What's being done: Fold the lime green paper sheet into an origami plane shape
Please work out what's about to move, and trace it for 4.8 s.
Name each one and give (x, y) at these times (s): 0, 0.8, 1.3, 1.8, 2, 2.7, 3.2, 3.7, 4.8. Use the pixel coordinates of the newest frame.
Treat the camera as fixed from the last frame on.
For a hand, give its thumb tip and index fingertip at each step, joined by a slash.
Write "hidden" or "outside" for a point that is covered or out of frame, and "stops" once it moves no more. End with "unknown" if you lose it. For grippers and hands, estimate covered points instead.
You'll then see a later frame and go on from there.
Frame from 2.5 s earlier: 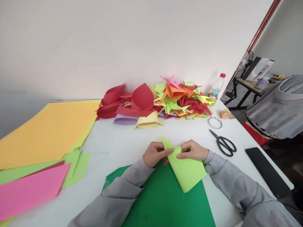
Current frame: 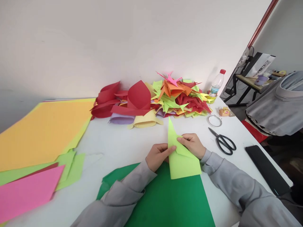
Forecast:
lime green folded paper: (181, 159) (163, 144) (165, 146) (165, 149) (166, 149) (165, 151) (165, 152) (168, 153) (170, 163)
left hand: (178, 148)/(178, 152) (163, 139)/(162, 136) (164, 138)/(162, 137) (168, 141)/(163, 137) (168, 142)/(164, 140) (167, 141)/(166, 142) (164, 140)/(165, 142) (169, 141)/(168, 145) (173, 147)/(172, 153)
right hand: (176, 138)/(183, 146) (175, 143)/(174, 145) (176, 142)/(174, 145) (175, 143)/(174, 146) (176, 142)/(176, 145) (166, 141)/(169, 147) (165, 141)/(170, 147) (169, 142)/(173, 146) (168, 142)/(171, 145)

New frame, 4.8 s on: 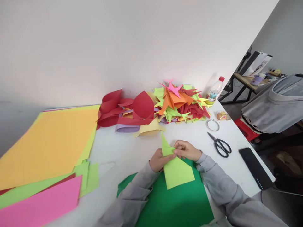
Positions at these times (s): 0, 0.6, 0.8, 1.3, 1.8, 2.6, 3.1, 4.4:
lime green folded paper: (176, 168) (177, 170) (177, 171) (180, 159) (181, 159) (180, 152) (180, 156) (181, 155)
left hand: (178, 155)/(176, 159) (177, 157)/(177, 160) (178, 159)/(177, 161) (174, 150)/(170, 162) (176, 152)/(171, 163) (178, 153)/(171, 164) (179, 154)/(178, 157) (176, 150)/(172, 159)
right hand: (174, 151)/(175, 152) (171, 158)/(175, 154) (172, 158)/(177, 155) (179, 143)/(183, 145) (179, 142)/(183, 144) (181, 138)/(183, 140) (178, 141)/(182, 143) (178, 143)/(180, 143)

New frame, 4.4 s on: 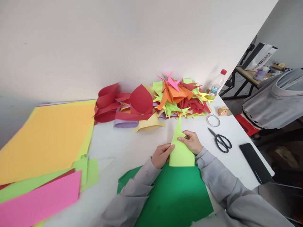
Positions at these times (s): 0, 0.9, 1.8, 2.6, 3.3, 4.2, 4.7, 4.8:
lime green folded paper: (180, 150) (185, 142) (185, 143) (185, 142) (183, 146) (184, 145) (176, 165) (175, 168)
right hand: (178, 139)/(180, 138) (184, 132)/(187, 133) (185, 131)/(187, 132) (185, 131)/(187, 132) (182, 135)/(184, 136) (183, 134)/(185, 135) (174, 150)/(178, 150) (175, 146)/(176, 148)

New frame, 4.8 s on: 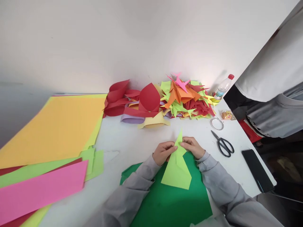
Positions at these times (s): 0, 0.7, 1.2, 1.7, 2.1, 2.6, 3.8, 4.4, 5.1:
lime green folded paper: (177, 167) (177, 167) (178, 162) (180, 159) (184, 154) (191, 141) (174, 147) (173, 144) (174, 139)
left hand: (179, 147)/(174, 153) (181, 149)/(170, 156) (180, 148)/(173, 156) (179, 148)/(173, 157) (178, 148)/(171, 158) (176, 149)/(172, 157) (164, 135)/(166, 132) (163, 135)/(164, 131) (166, 140)/(164, 135)
right hand: (179, 145)/(180, 148) (179, 143)/(183, 144) (182, 138)/(185, 140) (185, 136)/(188, 137) (191, 132)/(193, 132) (202, 124)/(203, 126) (192, 138)/(185, 147) (189, 142)/(193, 149) (187, 138)/(187, 138)

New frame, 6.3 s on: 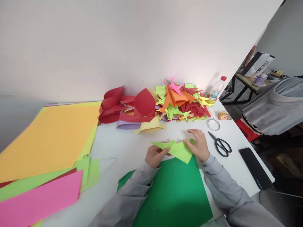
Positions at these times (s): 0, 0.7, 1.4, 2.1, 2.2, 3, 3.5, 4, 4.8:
lime green folded paper: (178, 150) (183, 159) (188, 162) (183, 163) (183, 164) (180, 165) (183, 167) (188, 160) (187, 163)
left hand: (172, 148)/(170, 146) (173, 149)/(173, 152) (159, 140)/(168, 147) (177, 168)/(176, 165) (176, 168)/(176, 165) (176, 170)/(176, 171) (173, 169)/(172, 172) (173, 170)/(171, 177) (166, 177)/(166, 180)
right hand: (183, 140)/(186, 133) (176, 156)/(186, 155) (180, 160)/(190, 155) (183, 167)/(182, 158) (183, 168)/(184, 161) (181, 166)/(181, 166) (180, 167)/(184, 165) (181, 174)/(181, 175) (180, 178)/(175, 171)

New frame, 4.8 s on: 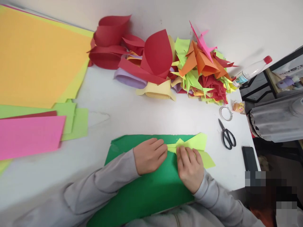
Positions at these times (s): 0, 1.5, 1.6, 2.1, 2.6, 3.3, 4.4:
left hand: (166, 153)/(164, 155) (162, 150)/(159, 151) (163, 152)/(163, 150) (161, 152)/(164, 150) (151, 160)/(162, 151) (173, 172)/(169, 152) (169, 166)/(168, 147)

